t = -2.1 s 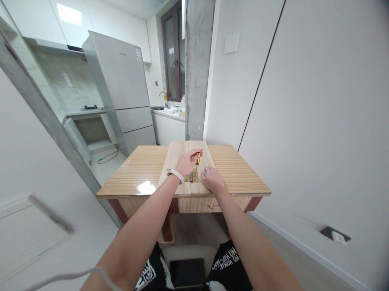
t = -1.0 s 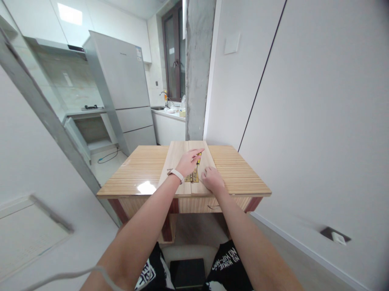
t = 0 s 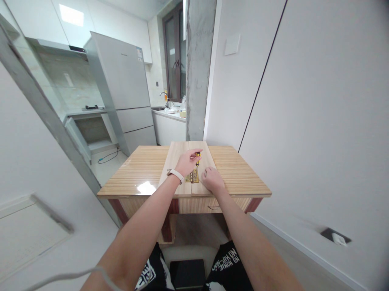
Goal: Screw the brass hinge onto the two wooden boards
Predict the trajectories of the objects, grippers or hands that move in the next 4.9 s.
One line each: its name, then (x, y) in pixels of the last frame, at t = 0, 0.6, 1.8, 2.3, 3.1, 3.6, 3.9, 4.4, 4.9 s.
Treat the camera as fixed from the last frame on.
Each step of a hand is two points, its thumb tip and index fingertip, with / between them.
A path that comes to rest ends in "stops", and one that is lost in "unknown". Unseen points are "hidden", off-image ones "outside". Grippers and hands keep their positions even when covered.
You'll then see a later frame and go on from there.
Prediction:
left hand: (200, 158)/(203, 151) (199, 158)/(199, 153) (190, 184)/(187, 176) stops
right hand: (204, 173)/(206, 173) (199, 150)/(202, 155) (194, 158)/(199, 156) unknown

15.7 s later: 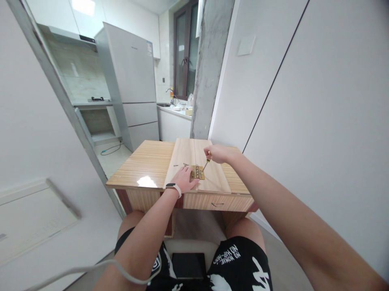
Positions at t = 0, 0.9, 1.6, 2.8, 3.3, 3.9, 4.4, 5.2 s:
right hand: (208, 158)/(208, 159) (208, 161)/(208, 158) (208, 158)/(208, 158) (207, 159)/(210, 158) (204, 161)/(207, 159) (203, 156)/(210, 154) (202, 159)/(210, 157) (214, 165)/(213, 160)

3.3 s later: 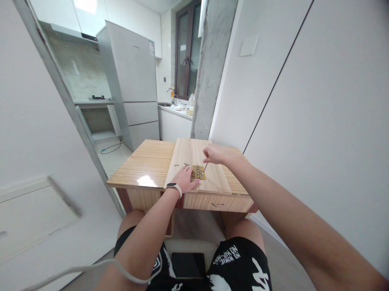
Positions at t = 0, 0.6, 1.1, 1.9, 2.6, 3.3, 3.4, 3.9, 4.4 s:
yellow and black screwdriver: (207, 163) (210, 163) (210, 164) (211, 166) (211, 167) (204, 166) (203, 168) (198, 160) (188, 159)
right hand: (205, 161)/(208, 159) (204, 157)/(212, 154) (203, 160)/(211, 157) (215, 166)/(214, 161) (215, 161)/(212, 162) (202, 168)/(208, 173) (201, 169)/(207, 173) (198, 166)/(199, 166) (187, 164)/(189, 164)

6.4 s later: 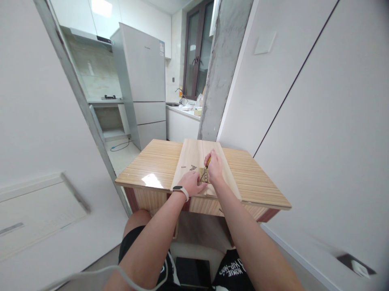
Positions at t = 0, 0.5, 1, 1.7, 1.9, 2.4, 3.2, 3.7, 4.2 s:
small metal screw: (200, 180) hidden hidden (203, 173) stops
left hand: (206, 184)/(200, 182) (205, 184)/(200, 183) (205, 182)/(202, 176) (203, 178)/(204, 178) (202, 177)/(203, 177) (201, 177)/(204, 178) (198, 176)/(202, 176) (202, 177)/(203, 179) (199, 174)/(203, 174)

